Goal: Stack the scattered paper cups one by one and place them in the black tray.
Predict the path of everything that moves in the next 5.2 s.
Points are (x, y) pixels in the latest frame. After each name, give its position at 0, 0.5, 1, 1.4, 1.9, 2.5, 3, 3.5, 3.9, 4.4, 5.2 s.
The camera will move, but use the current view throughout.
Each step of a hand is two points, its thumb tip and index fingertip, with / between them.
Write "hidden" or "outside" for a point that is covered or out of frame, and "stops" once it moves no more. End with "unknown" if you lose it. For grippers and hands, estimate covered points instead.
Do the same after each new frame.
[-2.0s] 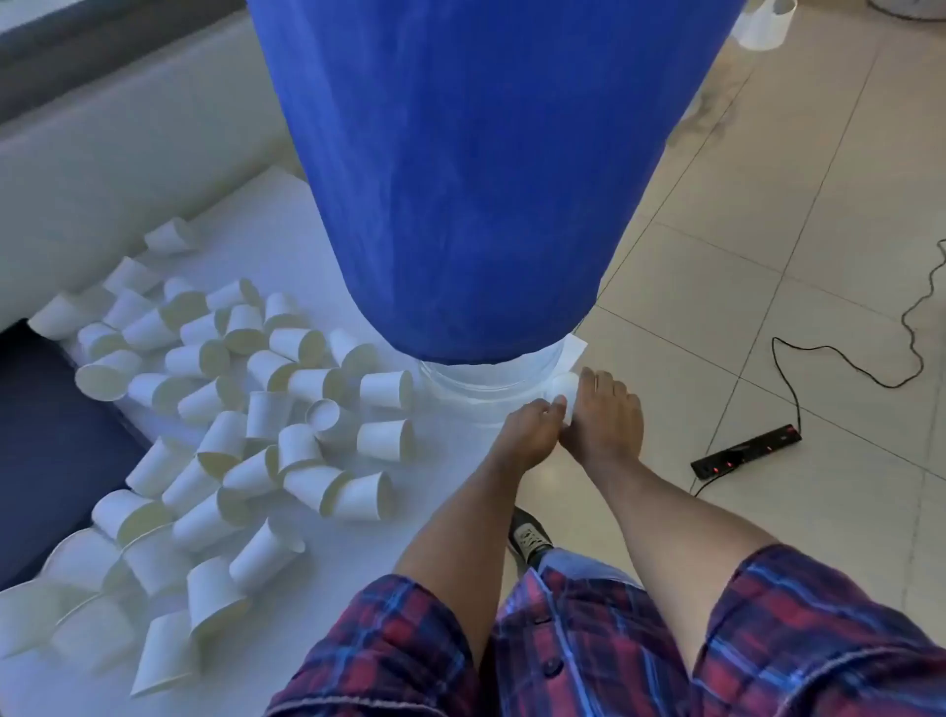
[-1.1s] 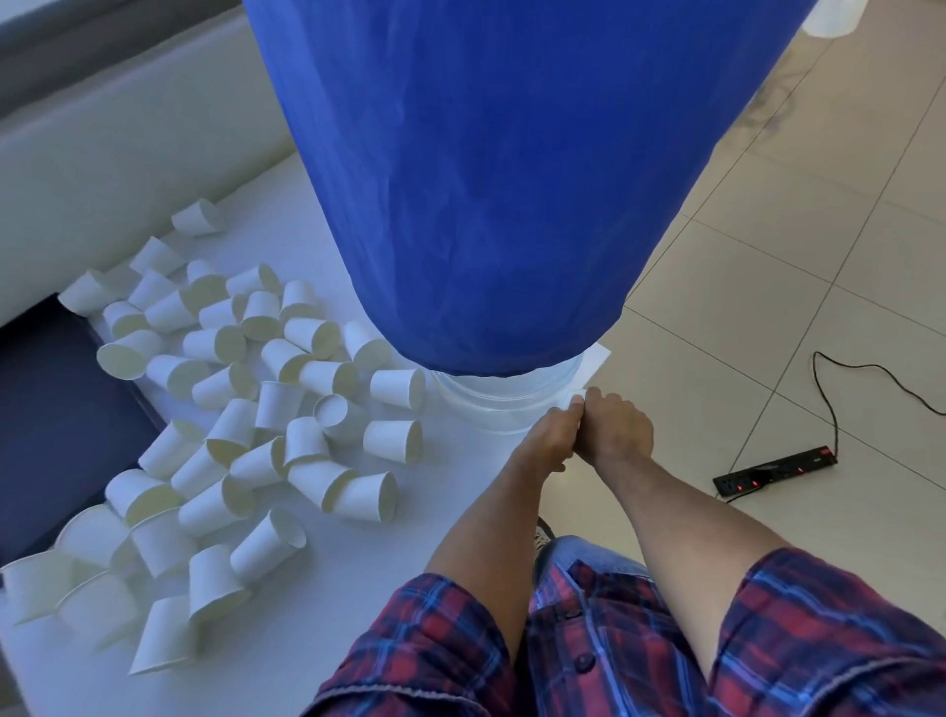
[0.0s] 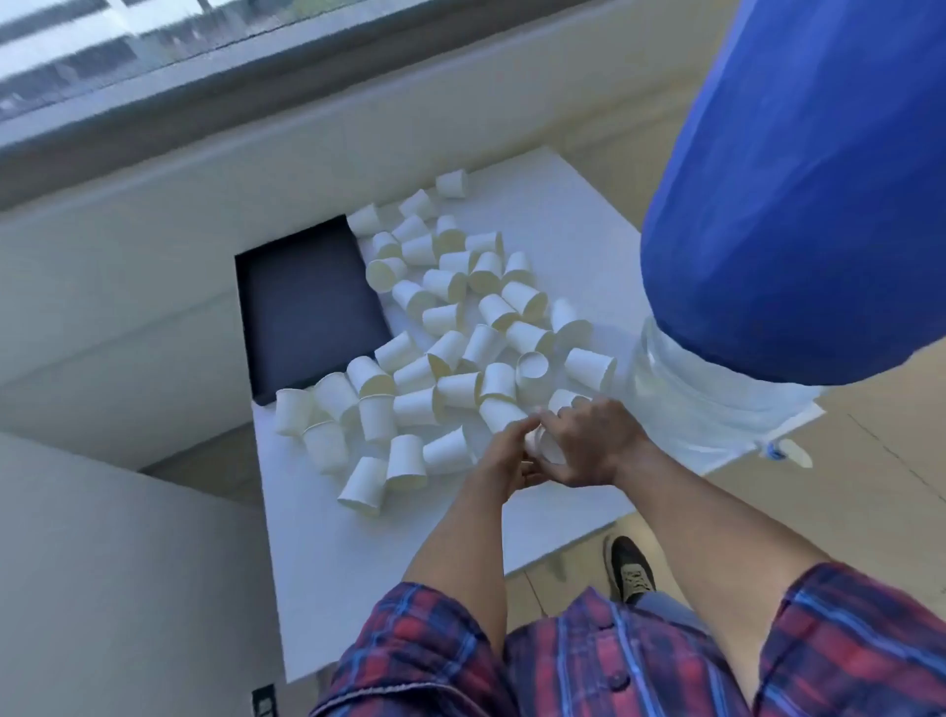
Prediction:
white paper cup: (544, 444) (452, 475) (420, 485) (432, 497) (441, 493) (433, 497) (433, 502) (435, 510) (438, 500) (443, 489) (455, 499)
white paper cup: (449, 451) (449, 451) (449, 451) (449, 451) (439, 442) (428, 448) (431, 465) (428, 486) (445, 475) (446, 463) (454, 476)
white paper cup: (566, 404) (566, 404) (566, 404) (566, 404) (566, 404) (566, 404) (566, 404) (566, 404) (566, 404) (566, 404) (518, 460)
left hand: (546, 419)/(552, 443) (452, 442)/(448, 450) (435, 500)/(410, 469) (452, 518)/(424, 479) (452, 513)/(427, 470) (446, 514)/(418, 472) (452, 517)/(424, 480) (456, 510)/(433, 487) (469, 496)/(440, 493) (466, 468)/(444, 457) (476, 479)/(444, 473)
right hand: (541, 450)/(552, 417) (469, 482)/(456, 443) (462, 511)/(426, 450) (464, 499)/(440, 484) (463, 479)/(455, 458) (452, 443)/(443, 432) (448, 478)/(450, 477) (448, 500)/(447, 502) (446, 479)/(467, 495) (448, 437)/(448, 482) (517, 477)/(532, 438)

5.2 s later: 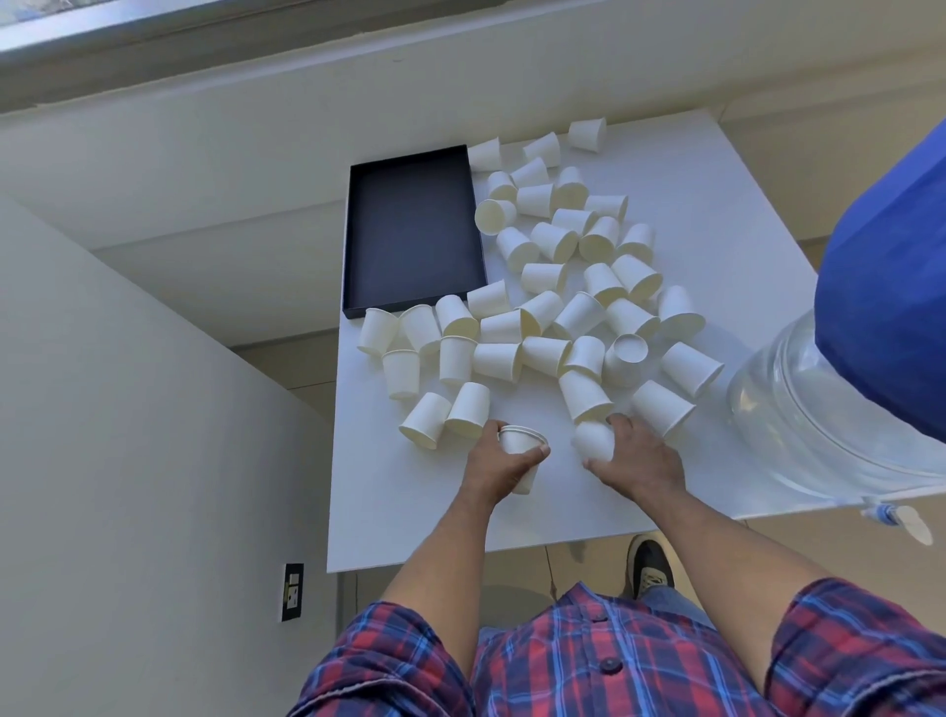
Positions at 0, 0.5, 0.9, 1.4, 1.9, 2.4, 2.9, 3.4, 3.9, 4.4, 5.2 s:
white paper cup: (520, 458) (514, 464) (519, 452) (510, 449) (471, 371) (411, 292) (381, 261) (369, 278) stops
white paper cup: (596, 441) (559, 455) (544, 442) hidden hidden hidden hidden hidden hidden hidden hidden
white paper cup: (377, 331) (377, 331) (377, 331) (377, 331) (377, 331) (377, 331) (377, 331) (377, 331) (371, 322) (368, 337) (361, 384)
left hand: (547, 446)/(514, 431) (529, 445)/(528, 444) (521, 430)/(530, 431) (515, 428)/(523, 420) (466, 354)/(462, 356) (398, 273)/(407, 275) (366, 267)/(376, 253) (353, 291)/(358, 286) (381, 333)/(361, 309) (375, 364)/(347, 327) (370, 403)/(339, 365)
right hand: (586, 457)/(611, 423) (565, 462)/(548, 437) (521, 414)/(505, 396) (505, 423)/(490, 399) (460, 400)/(466, 352) (402, 312)/(401, 273) (374, 263)/(379, 240) (389, 281)/(372, 251) (388, 322)/(372, 309) (404, 327)/(393, 323) (408, 341)/(397, 324)

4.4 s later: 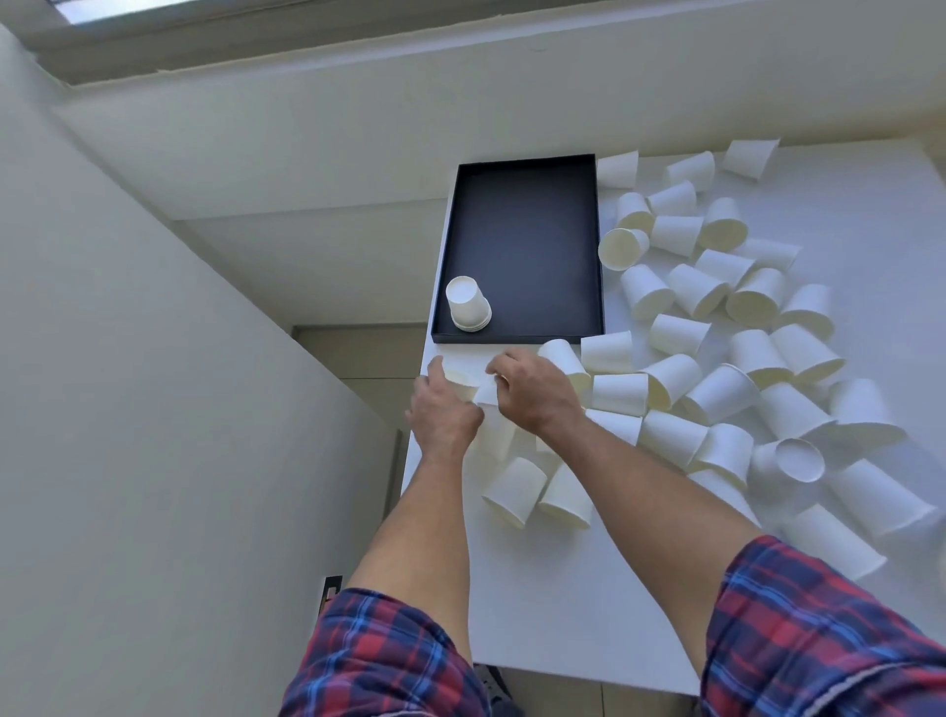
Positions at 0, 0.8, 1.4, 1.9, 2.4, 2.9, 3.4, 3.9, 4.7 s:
white paper cup: (461, 378) (446, 436) (481, 451) (498, 450) (457, 466) (478, 476) (501, 423) (507, 322) (506, 294)
white paper cup: (495, 433) (496, 411) (509, 407) (519, 428) hidden hidden hidden hidden hidden
white paper cup: (514, 489) (514, 489) (514, 489) (514, 489) (518, 500) (525, 431) (523, 402) hidden hidden
left hand: (464, 411)/(438, 361) (454, 461)/(424, 407) (500, 437)/(472, 409) (511, 439)/(503, 423) (484, 453)/(447, 436) (500, 464)/(494, 433) (507, 403)/(520, 385) (490, 294)/(492, 308) (512, 307)/(519, 311)
right hand: (506, 377)/(493, 368) (512, 398)/(500, 375) (539, 401)/(522, 384) (528, 431)/(506, 420) (509, 516)/(520, 482) (555, 422)/(535, 409) (536, 391)/(525, 383) (503, 347)/(514, 310) (526, 297)/(525, 312)

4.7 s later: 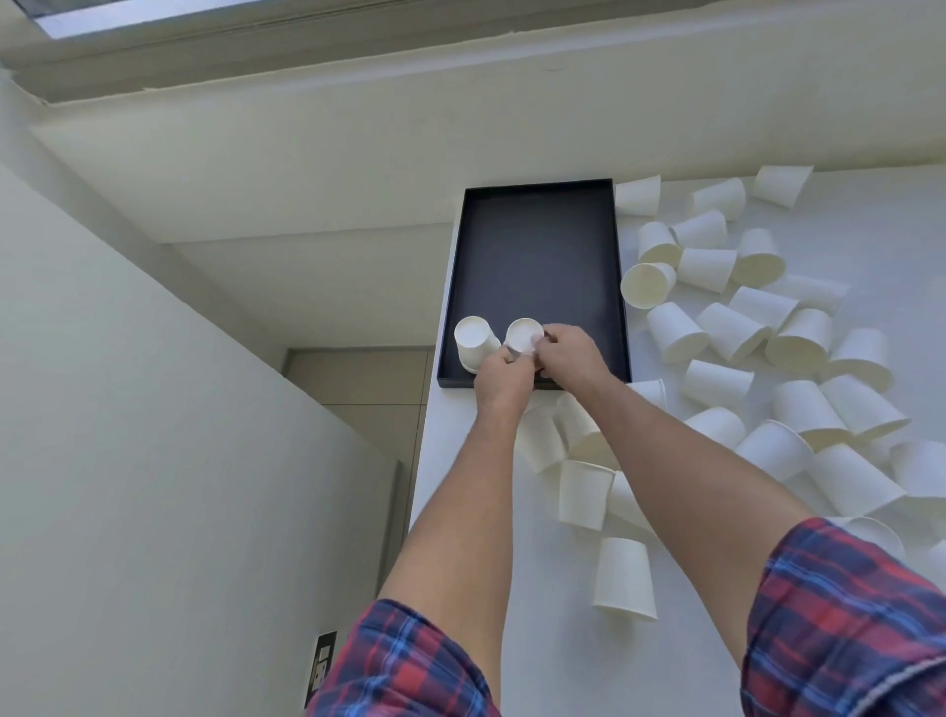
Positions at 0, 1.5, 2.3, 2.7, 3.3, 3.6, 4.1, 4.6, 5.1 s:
white paper cup: (538, 441) (509, 509) (546, 604) (549, 623) (568, 608) (559, 559) (573, 396) (564, 336) (552, 346)
white paper cup: (584, 495) (584, 495) (588, 527) (572, 531) (564, 535) (551, 506) hidden hidden hidden
left hand: (529, 353)/(536, 357) (527, 524)/(504, 522) (576, 638)/(534, 579) (577, 661)/(535, 602) (602, 603)/(555, 545) (581, 541)/(560, 518) (549, 388)/(548, 396) (562, 380)/(557, 366) (598, 420)/(568, 388)
right hand: (545, 342)/(543, 358) (582, 504)/(569, 480) (618, 568)/(597, 497) (616, 574)/(586, 502) (598, 546)/(584, 553) (593, 538)/(563, 525) (586, 425)/(597, 381) (579, 340)/(589, 298) (563, 353)/(546, 310)

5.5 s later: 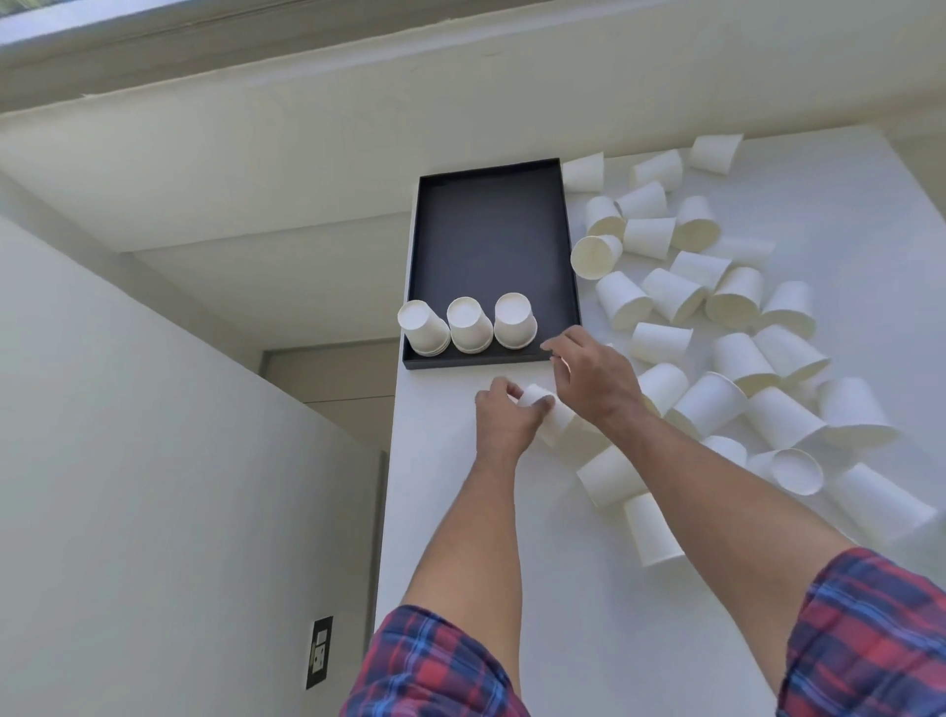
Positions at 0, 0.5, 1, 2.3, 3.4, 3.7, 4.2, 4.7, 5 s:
white paper cup: (545, 412) (519, 451) (538, 493) (553, 430) (552, 313) (553, 316) (553, 325) (559, 322) (561, 323)
white paper cup: (608, 476) (608, 476) (598, 493) hidden hidden hidden hidden hidden hidden
left hand: (549, 398)/(523, 397) (505, 454)/(484, 464) (529, 515)/(508, 495) (547, 441)/(536, 433) (501, 371)/(512, 310) (515, 383)/(519, 328) (516, 382)/(513, 327) (532, 389)/(541, 356) (598, 443)/(584, 422)
right hand: (566, 359)/(553, 349) (603, 442)/(600, 424) (613, 478)/(605, 453) (580, 409)/(577, 384) (558, 321)/(552, 288) (573, 312)/(559, 280) (580, 319)/(549, 291) (614, 345)/(576, 308) (634, 426)/(614, 404)

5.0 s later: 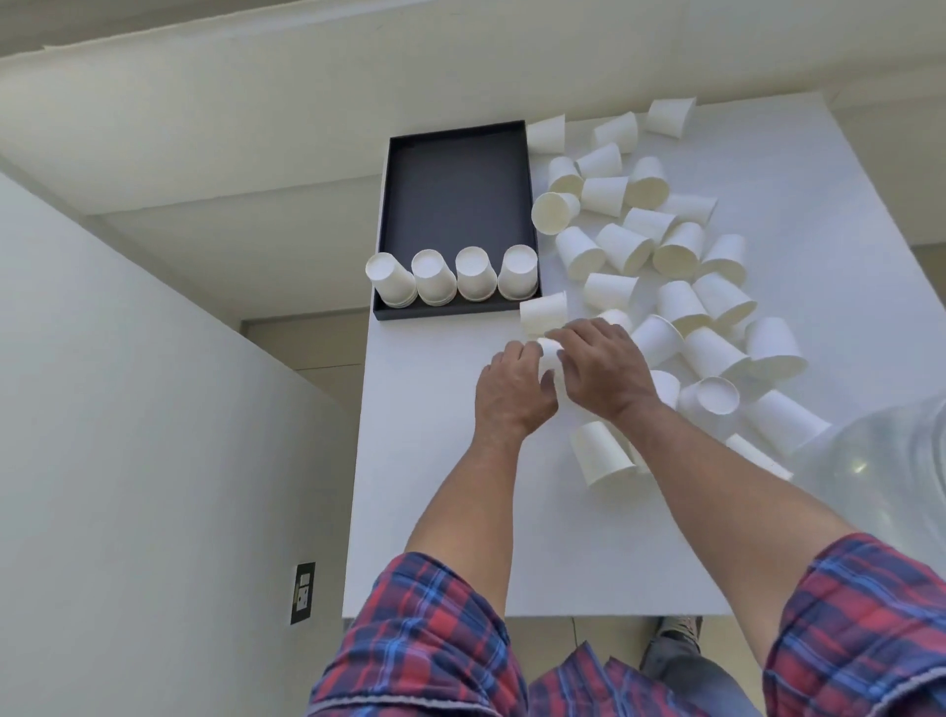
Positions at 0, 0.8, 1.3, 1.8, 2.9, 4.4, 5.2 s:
white paper cup: (602, 452) (585, 469) (560, 465) (544, 465) (586, 478) (543, 443) (530, 425)
white paper cup: (647, 443) (647, 443) (644, 452) (642, 462) (614, 466) hidden hidden
white paper cup: (757, 457) (757, 457) (757, 457) (757, 457) (757, 457) (600, 435) (551, 419)
left hand: (547, 374)/(536, 358) (580, 451)/(560, 449) (569, 446)/(543, 443) (547, 440)/(537, 451) (600, 482)/(595, 459) (543, 424)/(541, 439) (521, 415)/(524, 414)
right hand: (578, 358)/(561, 338) (582, 502)/(583, 449) (619, 479)/(594, 433) (667, 470)/(649, 464) (684, 455)/(673, 436) (594, 439)/(561, 402) (543, 449)/(534, 404)

